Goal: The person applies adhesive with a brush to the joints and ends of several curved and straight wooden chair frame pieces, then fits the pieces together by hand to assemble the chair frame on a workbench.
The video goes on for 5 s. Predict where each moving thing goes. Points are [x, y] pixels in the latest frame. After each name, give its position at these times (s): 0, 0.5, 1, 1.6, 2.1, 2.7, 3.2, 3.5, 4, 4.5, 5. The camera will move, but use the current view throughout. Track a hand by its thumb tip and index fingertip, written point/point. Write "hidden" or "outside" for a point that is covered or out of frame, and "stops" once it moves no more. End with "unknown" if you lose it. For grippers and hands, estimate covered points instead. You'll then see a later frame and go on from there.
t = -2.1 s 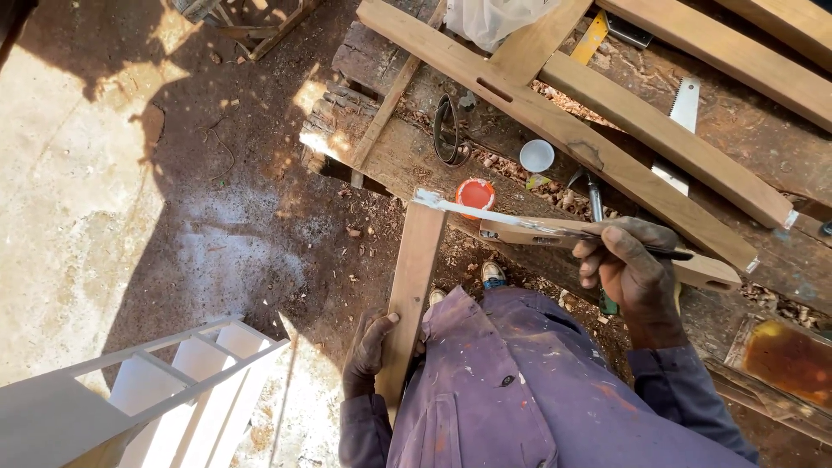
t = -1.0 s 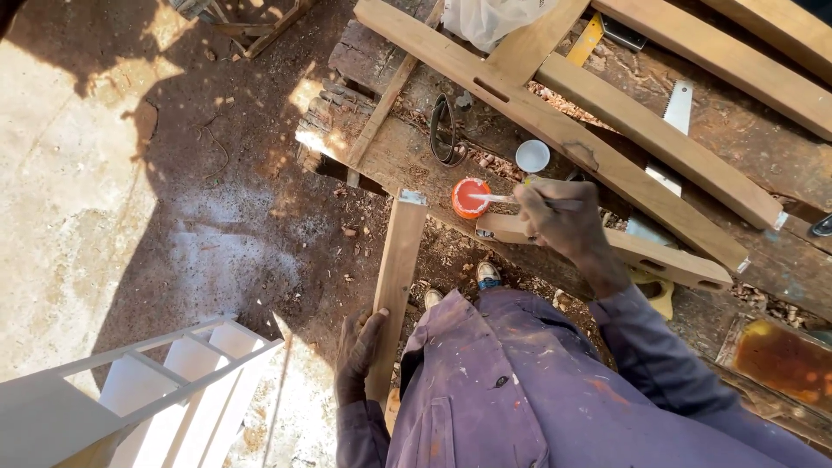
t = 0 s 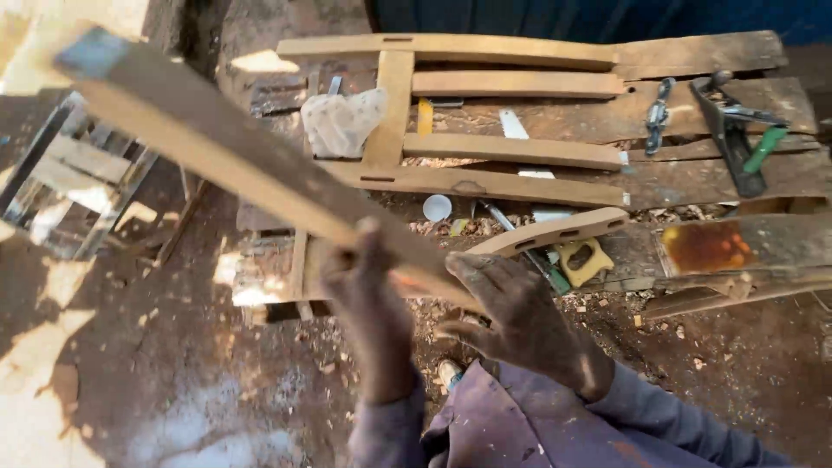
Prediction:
wooden slat with glued ends: [318, 208] [577, 184] [576, 112] [544, 118] [549, 122] [539, 124] [527, 113] [521, 117] [519, 123] [520, 128] [527, 112]
wide wooden chair frame rail: [389, 110] [389, 110] [389, 110] [389, 110] [389, 110] [385, 123] stops
left hand: [376, 216]/[373, 217] [601, 166]/[562, 188] [546, 96]/[543, 122] [426, 65]/[430, 99] [399, 64]/[395, 80] [388, 140]/[366, 123] [391, 140]/[375, 132] [389, 146]/[375, 134] [390, 151]/[370, 139] [389, 152]/[373, 139] [392, 147]/[376, 134]
right hand: [446, 315]/[450, 264] [579, 219]/[590, 210] [572, 150]/[584, 129] [529, 135]/[525, 116] [527, 141]/[520, 121] [516, 145]/[505, 123] [516, 136]/[508, 112] [508, 140]/[504, 114] [506, 147]/[502, 121] [505, 144]/[506, 126] [510, 112]/[514, 90]

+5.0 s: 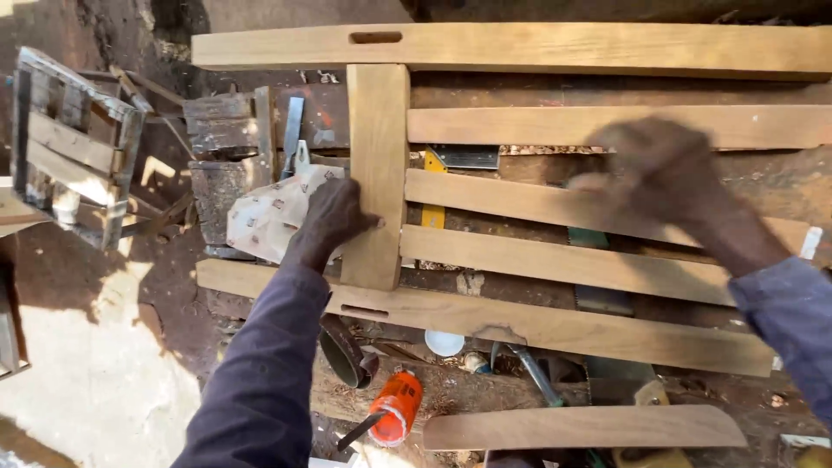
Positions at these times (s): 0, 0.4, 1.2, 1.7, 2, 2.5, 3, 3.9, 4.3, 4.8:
plain wooden slat: [624, 126] [622, 128] [626, 163] [622, 162] [630, 147] [619, 169] [629, 168] [623, 166] [623, 177] [611, 138]
left hand: [384, 219]/[356, 211] [413, 157]/[379, 182] [419, 167]/[375, 195] stops
right hand: [577, 199]/[595, 145] [626, 155]/[643, 110] [639, 191]/[662, 150] [652, 189]/[678, 157] [668, 168]/[683, 137] [651, 200]/[675, 170] [663, 195]/[679, 140] [669, 195]/[680, 154] [668, 206]/[684, 172] [677, 172]/[700, 130]

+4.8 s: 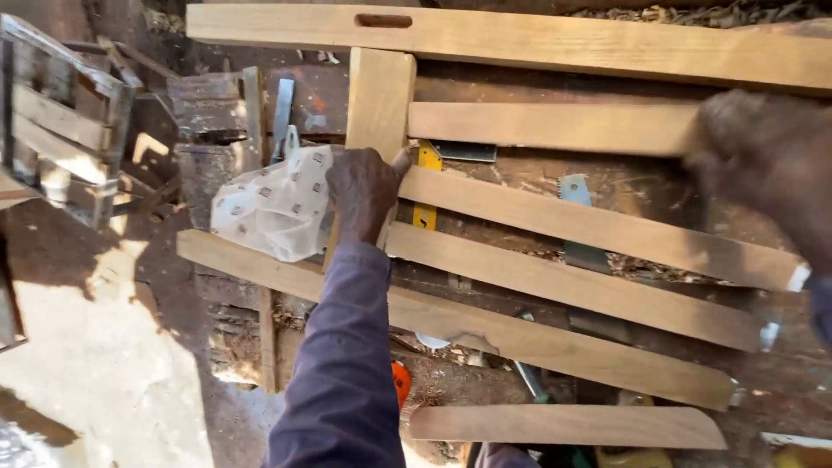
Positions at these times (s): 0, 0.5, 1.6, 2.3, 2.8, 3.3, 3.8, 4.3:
plain wooden slat: [618, 129] [632, 169] [636, 149] [633, 174] [649, 110] [633, 168] [750, 142] [657, 336]
wide wooden chair frame rail: [374, 153] [385, 157] [382, 154] [380, 155] [378, 148] [376, 155] [383, 142] [332, 350]
left hand: [415, 153]/[377, 182] [417, 154]/[384, 186] [417, 149]/[383, 181] [418, 153]/[377, 187] [420, 148]/[382, 180] [420, 151]/[379, 185] [427, 147]/[386, 176] [454, 270]/[404, 260]
right hand: [683, 167]/[711, 123] [679, 205]/[707, 155] [700, 186]/[726, 134] [704, 213]/[720, 171] [768, 155]/[783, 121] [660, 211]/[696, 155] [829, 295]/outside outside/[721, 455]

